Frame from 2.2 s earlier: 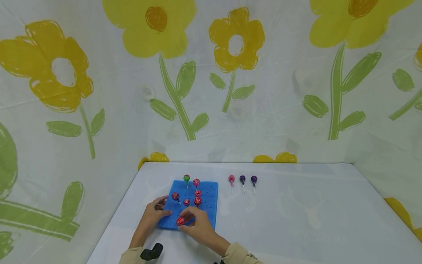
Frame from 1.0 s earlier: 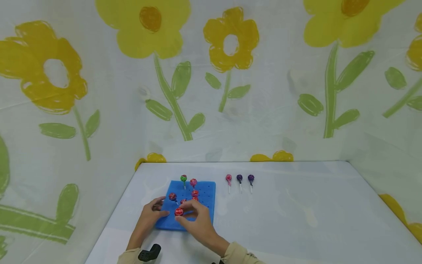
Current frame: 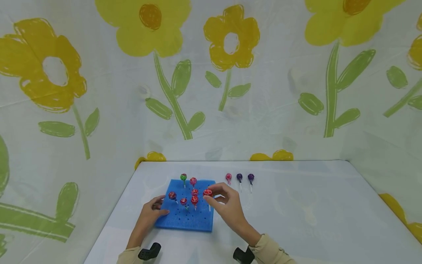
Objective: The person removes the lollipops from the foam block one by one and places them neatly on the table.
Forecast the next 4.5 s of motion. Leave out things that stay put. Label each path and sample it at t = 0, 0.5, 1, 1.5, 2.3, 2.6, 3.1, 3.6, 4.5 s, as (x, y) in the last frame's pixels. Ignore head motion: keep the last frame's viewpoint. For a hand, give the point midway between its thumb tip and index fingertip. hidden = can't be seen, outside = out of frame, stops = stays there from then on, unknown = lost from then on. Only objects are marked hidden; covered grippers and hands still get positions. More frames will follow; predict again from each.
red lollipop: (208, 194) (228, 184) (243, 180) (253, 176) (260, 172) (261, 172) (263, 175) stops
right hand: (205, 194) (225, 185) (242, 181) (252, 176) (258, 171) (259, 170) (260, 170) (262, 174) (262, 177)

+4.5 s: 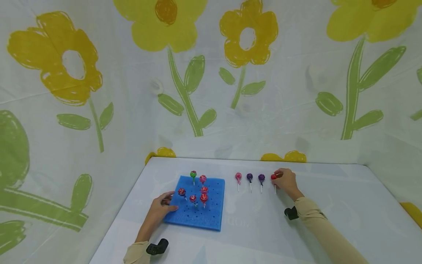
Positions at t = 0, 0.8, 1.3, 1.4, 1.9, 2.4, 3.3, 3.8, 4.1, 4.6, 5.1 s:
red lollipop: (204, 198) (204, 198) (204, 198) (204, 198) (204, 198) (204, 198) (204, 198) (202, 197) (201, 198) (203, 197) (206, 189)
right hand: (273, 178) (270, 174) (259, 174) (255, 175) (242, 182) (230, 189) (206, 198) (198, 198) (197, 199) (199, 197) (202, 190)

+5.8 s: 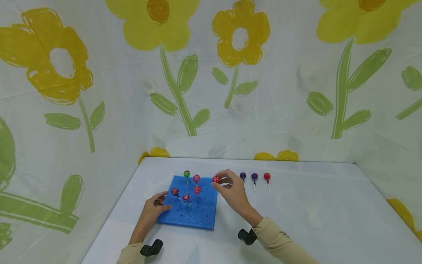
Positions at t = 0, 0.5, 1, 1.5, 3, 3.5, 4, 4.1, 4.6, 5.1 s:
red lollipop: (216, 180) (230, 176) (243, 173) (255, 172) (278, 171) (281, 172) (281, 175) stops
right hand: (212, 180) (226, 176) (240, 174) (253, 171) (277, 170) (279, 170) (279, 173) (279, 174) (281, 178) (282, 179)

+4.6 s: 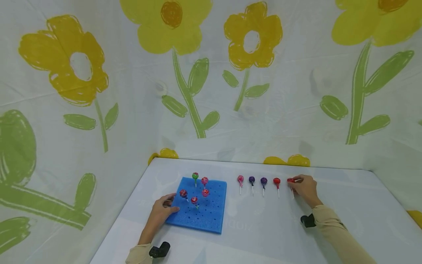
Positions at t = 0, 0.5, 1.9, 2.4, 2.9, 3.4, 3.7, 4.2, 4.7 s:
right hand: (291, 183) (292, 184) (260, 176) (244, 180) (231, 184) (219, 187) (213, 189) (203, 193) (200, 191)

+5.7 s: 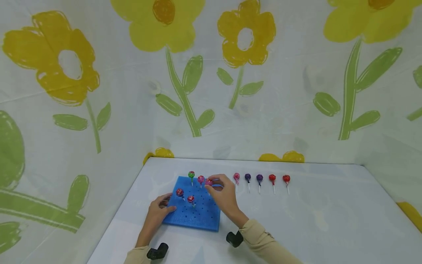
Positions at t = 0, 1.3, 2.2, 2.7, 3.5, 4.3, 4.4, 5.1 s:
pink lollipop: (209, 182) (226, 185) (233, 189) (236, 195) (235, 198) stops
right hand: (206, 182) (223, 184) (230, 188) (234, 193) (233, 199) (233, 197) (233, 196) (222, 185)

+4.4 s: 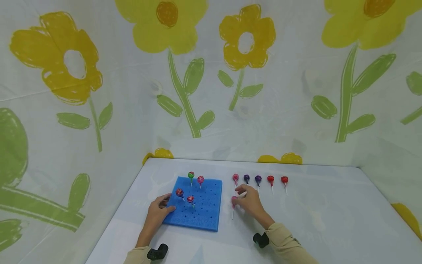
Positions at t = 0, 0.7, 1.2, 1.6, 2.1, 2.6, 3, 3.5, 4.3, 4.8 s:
pink lollipop: (200, 180) (200, 180) (200, 180) (200, 180) (199, 179) (200, 179) (200, 175) (207, 173) (219, 174) (226, 176)
right hand: (233, 196) (221, 185) (208, 179) (199, 178) (195, 180) (196, 180) (197, 177) (203, 173) (216, 174) (223, 176)

